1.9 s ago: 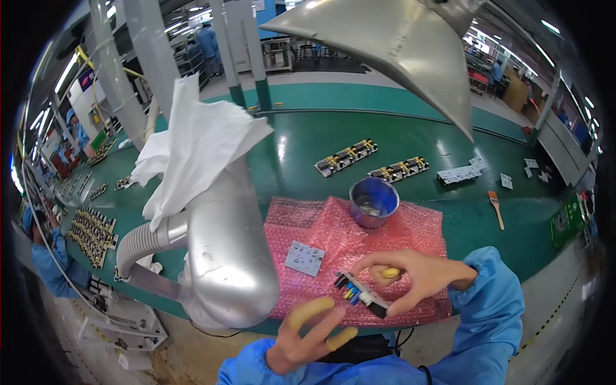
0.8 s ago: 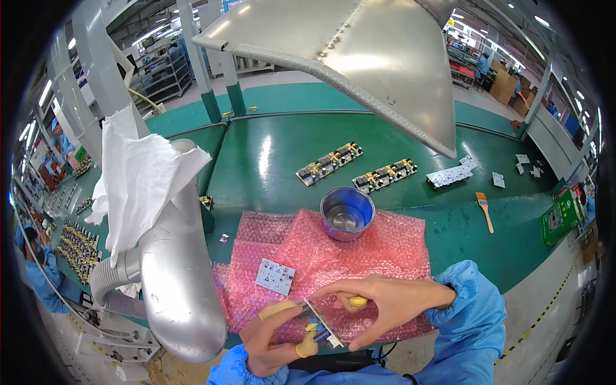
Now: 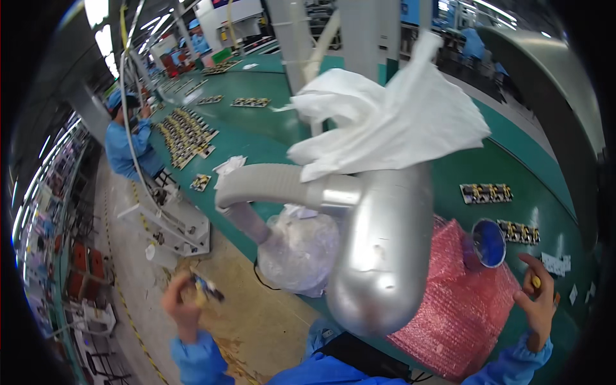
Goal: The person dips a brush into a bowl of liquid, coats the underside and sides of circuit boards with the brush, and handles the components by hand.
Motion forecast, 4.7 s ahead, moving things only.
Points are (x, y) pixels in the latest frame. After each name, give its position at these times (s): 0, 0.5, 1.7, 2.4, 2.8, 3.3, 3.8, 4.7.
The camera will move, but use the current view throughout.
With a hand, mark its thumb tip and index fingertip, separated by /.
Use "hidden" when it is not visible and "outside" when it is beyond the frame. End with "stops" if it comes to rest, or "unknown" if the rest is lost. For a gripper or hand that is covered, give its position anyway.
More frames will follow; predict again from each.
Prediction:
small circuit board: (206, 288) (243, 166) hidden hidden hidden hidden (250, 163) hidden
long circuit board strip: (518, 232) (518, 232) hidden hidden (535, 287) (523, 325) stops
long circuit board strip: (486, 193) (486, 193) hidden hidden hidden (499, 205) (489, 145) (466, 143)
brush with yellow-wrapped handle: (534, 282) (532, 290) hidden hidden hidden hidden (554, 296) (505, 245)
left hand: (199, 284)/(189, 275) (240, 161)/(234, 154) (340, 343)/(342, 336) (455, 195)/(459, 188) (473, 196)/(483, 190) (483, 212)/(499, 196) (492, 149)/(491, 144) (430, 128)/(455, 140)
right hand: (515, 295)/(524, 257) (515, 295)/(527, 265) (504, 237)/(515, 231) (519, 245)/(525, 246) (529, 308)/(535, 303) (509, 349)/(517, 339) (544, 296)/(549, 276) (518, 238)/(516, 236)

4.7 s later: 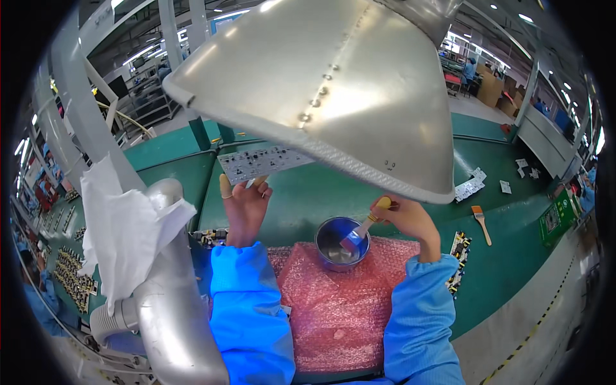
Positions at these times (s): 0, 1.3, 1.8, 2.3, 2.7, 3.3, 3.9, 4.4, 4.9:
long circuit board strip: (267, 162) hidden (241, 170) (252, 163) (273, 162) (263, 181) (317, 210) (303, 212) (280, 211)
brush with yellow-wrapped handle: (366, 225) (345, 229) (358, 215) (360, 218) (369, 205) hidden hidden hidden hidden
left hand: (219, 175)/(252, 167) (212, 175)/(244, 160) (211, 173)/(247, 179) (214, 172)/(251, 171) (216, 172)/(256, 164) (238, 174)/(277, 165) (294, 196)/(324, 182) (285, 194)/(316, 178) (259, 186)/(293, 171)
right hand: (376, 210)/(374, 208) (358, 208)/(358, 198) (384, 197)/(384, 191) (372, 198)/(374, 196) (383, 192)/(383, 188) (415, 179)/(416, 165) (387, 184)/(390, 167) (414, 176)/(411, 167) (429, 175)/(428, 170)

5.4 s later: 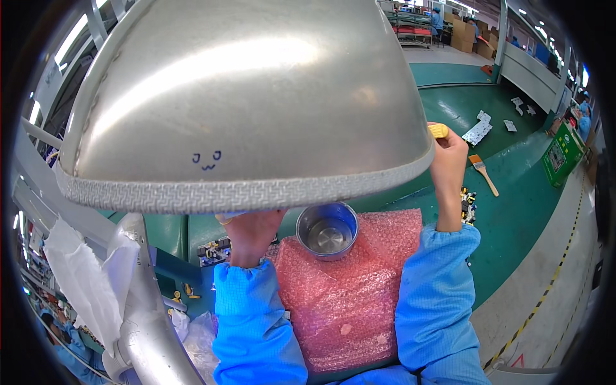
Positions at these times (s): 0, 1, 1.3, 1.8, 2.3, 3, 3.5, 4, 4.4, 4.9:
long circuit board strip: (235, 214) (288, 197) (254, 206) (250, 207) (244, 208) (259, 202) hidden hidden hidden hidden
brush with yellow-wrapped handle: (438, 131) (273, 200) (343, 169) (430, 132) (436, 128) hidden hidden hidden hidden hidden
left hand: (214, 191)/(252, 165) (246, 189)/(285, 174) (227, 189)/(266, 169) (221, 190)/(258, 169) (222, 190)/(258, 169) (229, 196)/(266, 174) (207, 194)/(250, 171) (208, 193)/(252, 174) (208, 191)/(252, 173) (216, 191)/(258, 172)
right hand: (418, 127)/(418, 128) (346, 160)/(345, 141) (385, 143)/(382, 133) (411, 129)/(409, 129) (422, 123)/(418, 122) (370, 146)/(365, 136) (374, 157)/(374, 141) (370, 161)/(367, 143) (365, 169)/(360, 148) (349, 173)/(347, 153)

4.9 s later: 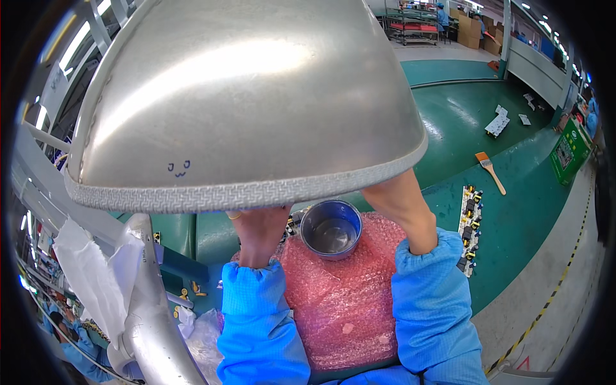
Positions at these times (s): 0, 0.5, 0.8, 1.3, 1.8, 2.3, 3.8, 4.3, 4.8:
long circuit board strip: (291, 225) (291, 225) (291, 225) (291, 225) (291, 225) (291, 225) (300, 223) (300, 223) (240, 224)
brush with yellow-wrapped handle: hidden (363, 192) (364, 192) (366, 192) (366, 193) (366, 191) (359, 166) (359, 168) (365, 165)
left hand: (221, 191)/(263, 172) (227, 191)/(267, 173) (229, 192)/(271, 175) (233, 190)/(268, 174) (244, 189)/(276, 174) (245, 188)/(268, 177) (272, 226)/(264, 227) (278, 223)/(268, 225) (206, 220)/(198, 221)
right hand: (349, 173)/(346, 153) (343, 183)/(337, 166) (335, 185)/(331, 168) (339, 193)/(335, 174) (336, 195)/(331, 174) (333, 197)/(326, 180) (363, 174)/(362, 159) (363, 173)/(364, 159) (368, 168)/(369, 153)

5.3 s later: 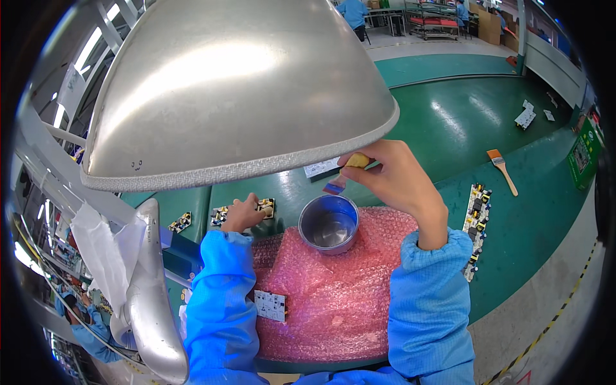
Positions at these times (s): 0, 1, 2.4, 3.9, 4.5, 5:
long circuit board strip: (244, 212) (251, 209) (255, 208) (219, 182) (212, 173) (220, 171)
brush with yellow-wrapped handle: (346, 172) (337, 200) (337, 201) (350, 185) (347, 181) (347, 176)
left hand: (270, 209)/(254, 203) (265, 204)/(251, 205) (281, 198)/(262, 199) (210, 181)/(242, 168) (195, 185)/(224, 167) (203, 183)/(228, 179)
right hand: (352, 172)/(351, 160) (336, 194)/(343, 191) (338, 197)/(343, 193) (353, 174)/(356, 171) (350, 168)/(353, 161) (359, 157)/(363, 151)

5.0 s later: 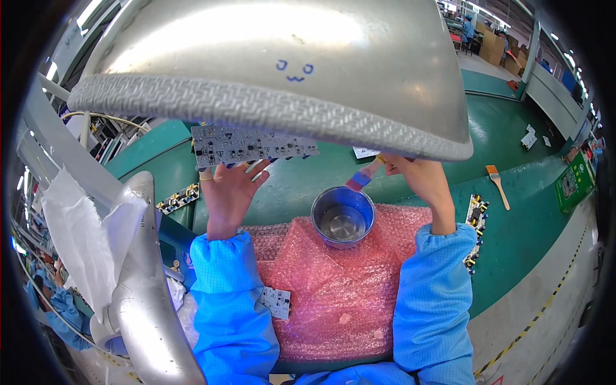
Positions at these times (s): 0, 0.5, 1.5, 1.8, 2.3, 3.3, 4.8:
long circuit board strip: (253, 144) (258, 153) (280, 175) (286, 181) (275, 178) (301, 185) (234, 174)
brush with yellow-wrapped handle: (369, 170) (366, 179) (303, 176) (304, 176) hidden hidden hidden
left hand: (204, 159)/(233, 158) (209, 159)/(239, 153) (302, 178)/(297, 155) (273, 169)/(297, 152) (254, 163)/(284, 146) (272, 169)/(298, 154) (227, 164)/(265, 145)
right hand: (385, 153)/(387, 148) (378, 160)/(378, 151) (362, 150)/(359, 134) (364, 151)/(363, 135) (404, 137)/(403, 127) (390, 135)/(386, 122) (397, 159)/(398, 138)

